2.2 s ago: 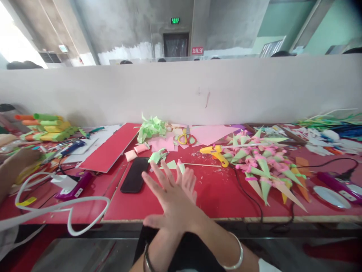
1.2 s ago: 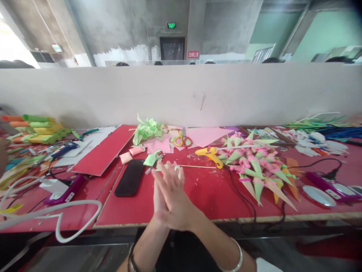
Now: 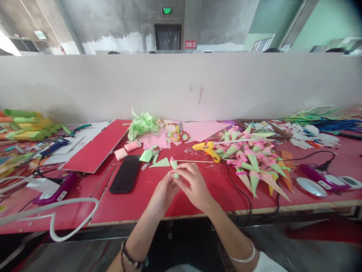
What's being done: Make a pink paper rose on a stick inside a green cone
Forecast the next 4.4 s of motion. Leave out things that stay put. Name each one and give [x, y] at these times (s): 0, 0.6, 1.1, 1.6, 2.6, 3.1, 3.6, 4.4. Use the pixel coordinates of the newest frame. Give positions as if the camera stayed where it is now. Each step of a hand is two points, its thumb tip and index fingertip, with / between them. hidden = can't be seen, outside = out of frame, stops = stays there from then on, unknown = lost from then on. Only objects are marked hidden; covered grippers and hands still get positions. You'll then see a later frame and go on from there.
green paper cone with pink rose: [174, 164] [174, 164] [176, 168] [175, 155] [174, 161] [175, 163] stops
small green clay ball: [176, 176] [179, 173] [187, 152] [187, 153] [182, 157] [182, 159] hidden hidden
bag of green clay: [148, 155] [148, 155] [148, 155] [148, 155] [148, 155] [148, 155] [150, 152] [166, 159]
left hand: [173, 171]/[180, 174] [176, 173]/[181, 174] [180, 163]/[173, 155] [176, 160]/[176, 152] [178, 165]/[178, 157] [180, 167]/[179, 161] [153, 153]/[146, 149] [164, 159]/[170, 149]
right hand: [176, 179]/[170, 173] [180, 174]/[172, 168] [187, 151]/[186, 155] [185, 155]/[185, 153] [184, 159]/[180, 155] [186, 158]/[184, 147] [188, 157]/[184, 158] [182, 161]/[181, 156]

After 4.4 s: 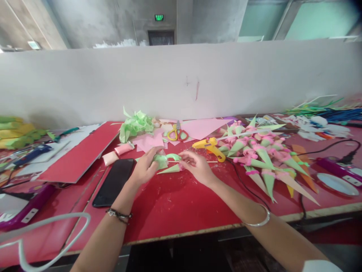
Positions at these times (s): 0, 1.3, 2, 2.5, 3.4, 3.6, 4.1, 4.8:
green paper cone with pink rose: [173, 169] [173, 169] [167, 161] [177, 164] [179, 166] [179, 166] [164, 154] [143, 151]
small green clay ball: hidden hidden [166, 144] [175, 147] [177, 149] [177, 150] [156, 138] [147, 140]
bag of green clay: [161, 161] hidden [145, 173] stops
left hand: [159, 161]/[165, 150] [163, 156]/[161, 149] [170, 155]/[171, 163] [180, 163]/[182, 167] [185, 168]/[185, 172] [186, 169]/[185, 173] [170, 157]/[170, 155] [151, 153]/[146, 154]
right hand: [181, 162]/[179, 156] [185, 157]/[185, 158] [187, 154]/[186, 158] [187, 155]/[184, 154] [182, 159]/[181, 156] [182, 160]/[180, 155] [185, 155]/[182, 153] [155, 161]/[152, 156]

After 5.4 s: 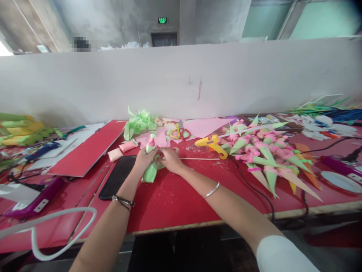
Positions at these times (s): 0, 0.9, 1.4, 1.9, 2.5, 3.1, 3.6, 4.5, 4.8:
green paper cone with pink rose: [150, 147] [168, 155] [158, 156] stops
small green clay ball: [153, 136] [174, 146] [168, 150] [164, 146] stops
bag of green clay: [151, 172] [167, 177] stops
left hand: [158, 149]/[156, 153] [177, 160]/[175, 161] [161, 163]/[158, 151] [134, 167]/[128, 153] [180, 156]/[177, 160] [179, 157]/[177, 164] [180, 156]/[180, 160] stops
right hand: [159, 159]/[157, 155] [177, 160]/[173, 157] [178, 164]/[178, 161] [178, 164]/[177, 162] [180, 160]/[175, 157] [179, 159]/[176, 159] [181, 153]/[180, 153] [182, 153]/[180, 149] [183, 150]/[185, 152]

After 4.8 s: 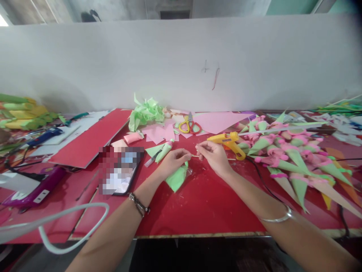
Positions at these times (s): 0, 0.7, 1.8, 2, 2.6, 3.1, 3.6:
left hand: [191, 155]/[192, 158] [190, 156]/[191, 157] [190, 155]/[191, 158] [191, 156]/[191, 158] [189, 155]/[190, 157] [189, 156]/[190, 157] [162, 152]/[163, 145]
right hand: [196, 147]/[198, 149] [194, 150]/[193, 150] [196, 149]/[193, 152] [195, 150]/[191, 150] [194, 151]/[192, 151] [192, 152]/[195, 154] [193, 151]/[195, 158]

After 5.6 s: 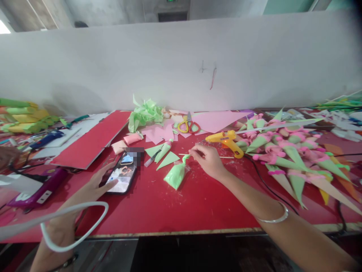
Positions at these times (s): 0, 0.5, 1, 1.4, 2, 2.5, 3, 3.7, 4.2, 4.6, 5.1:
green paper cone with pink rose: [164, 150] [164, 150] [164, 150] [166, 148] [176, 140] [186, 147] [184, 148] [182, 149] [176, 146] [181, 149] [181, 149]
small green clay ball: [171, 140] [171, 140] [171, 140] [178, 139] [189, 137] [198, 135] [195, 136] [192, 138] [183, 136] [194, 144] [194, 144]
right hand: [190, 151]/[192, 158] [190, 151]/[192, 158] [189, 153]/[190, 155] [191, 151]/[189, 154] [193, 149]/[190, 149] [196, 145]/[193, 144] [192, 149]/[190, 149] [192, 149]/[189, 149] [192, 150]/[186, 150] [188, 158]/[180, 160] [187, 159]/[181, 162]

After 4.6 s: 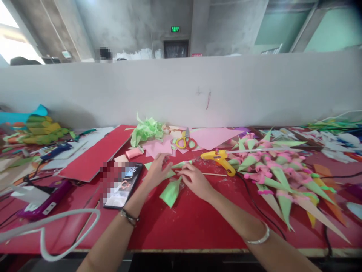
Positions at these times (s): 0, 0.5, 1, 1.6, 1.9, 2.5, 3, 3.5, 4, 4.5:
left hand: [170, 163]/[171, 156] [112, 197]/[110, 177] [115, 198]/[112, 181] [114, 200]/[113, 181] [115, 199]/[113, 180] [118, 202]/[123, 193] [119, 167]/[120, 163] [126, 163]/[132, 164] [125, 171]/[131, 164] [127, 169]/[132, 162]

